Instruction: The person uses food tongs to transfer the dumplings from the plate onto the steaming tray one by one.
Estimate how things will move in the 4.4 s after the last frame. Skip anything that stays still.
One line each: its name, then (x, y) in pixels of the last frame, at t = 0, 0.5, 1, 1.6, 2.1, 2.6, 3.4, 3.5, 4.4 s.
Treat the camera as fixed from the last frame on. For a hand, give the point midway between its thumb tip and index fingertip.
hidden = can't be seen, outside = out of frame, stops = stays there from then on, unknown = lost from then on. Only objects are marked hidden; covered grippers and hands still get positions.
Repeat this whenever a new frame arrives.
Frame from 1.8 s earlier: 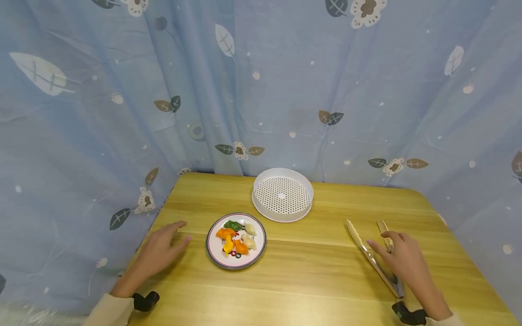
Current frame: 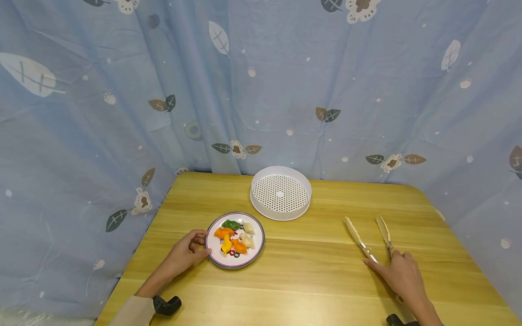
metal food tongs with cream tips: (379, 254) (379, 246) (374, 238) (362, 235) (352, 235) (339, 236) (311, 240) (307, 240) (284, 239)
right hand: (377, 260) (381, 249) (373, 247) (360, 247) (350, 240) (338, 240) (310, 244) (306, 243) (283, 244)

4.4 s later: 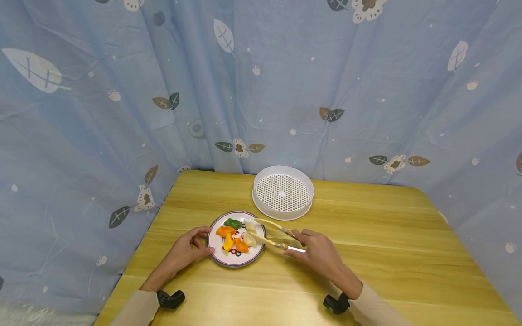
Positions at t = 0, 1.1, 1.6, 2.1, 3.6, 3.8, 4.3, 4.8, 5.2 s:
metal food tongs with cream tips: (285, 239) (281, 237) (287, 229) (293, 216) (307, 189) stops
white dumpling: (250, 226) (249, 224) (255, 212) (262, 200) (288, 177) stops
right hand: (285, 244) (280, 240) (285, 232) (290, 220) (310, 193) stops

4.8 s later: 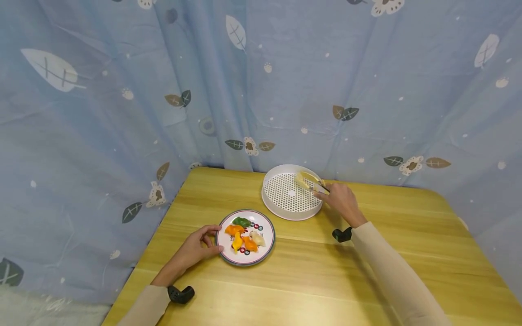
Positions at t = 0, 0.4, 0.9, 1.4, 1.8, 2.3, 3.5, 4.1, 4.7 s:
metal food tongs with cream tips: (316, 187) (319, 186) (315, 197) (309, 215) (305, 228) (300, 242) (290, 250) (293, 247) (298, 242)
white dumpling: (258, 239) (258, 239) (258, 239) (258, 239) (258, 239) (258, 239) (257, 239) (258, 235) (262, 224)
right hand: (319, 196) (320, 196) (316, 206) (308, 220) (303, 232) (299, 247) (291, 255) (292, 253) (296, 247)

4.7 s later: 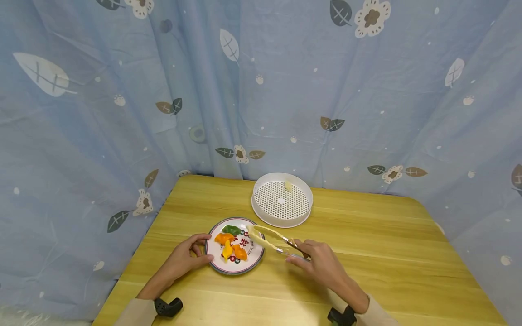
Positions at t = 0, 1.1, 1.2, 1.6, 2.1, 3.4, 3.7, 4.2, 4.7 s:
metal food tongs with cream tips: (288, 247) (299, 225) (300, 222) (303, 213) (303, 202) (296, 194) (296, 195) (294, 204) (290, 222)
white dumpling: (253, 231) (270, 206) (272, 204) (277, 196) (282, 188) stops
right hand: (286, 252) (299, 230) (300, 228) (302, 220) (303, 207) (298, 202) (298, 202) (294, 209) (287, 228)

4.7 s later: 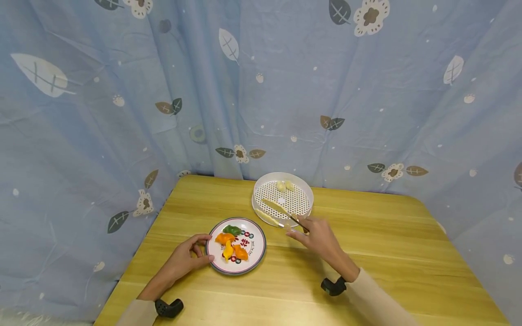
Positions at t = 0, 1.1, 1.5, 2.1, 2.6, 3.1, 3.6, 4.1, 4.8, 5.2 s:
metal food tongs with cream tips: (290, 222) (283, 250) (281, 258) (277, 263) (276, 260) (279, 259) (281, 255) (285, 245) (293, 228) (298, 218)
orange dumpling: (241, 253) (241, 253) (241, 253) (241, 253) (240, 250) (243, 248) (246, 241) (251, 228) (264, 208) (269, 198)
right hand: (288, 228) (282, 254) (279, 262) (275, 267) (274, 267) (278, 264) (280, 260) (284, 249) (294, 232) (295, 222)

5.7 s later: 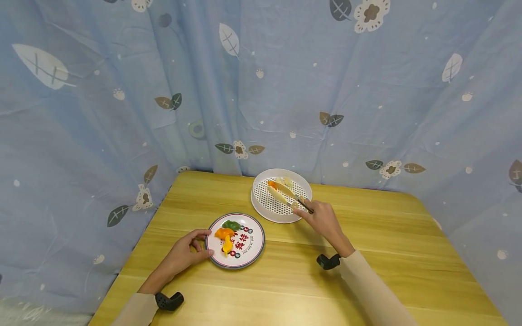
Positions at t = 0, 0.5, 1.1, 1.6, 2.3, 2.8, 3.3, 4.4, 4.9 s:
metal food tongs with cream tips: (297, 203) (293, 196) (290, 193) (290, 193) (289, 207) (278, 221) (270, 231) (260, 236) (261, 235)
right hand: (295, 206) (292, 200) (290, 199) (290, 199) (287, 210) (277, 224) (270, 235) (261, 240) (262, 238)

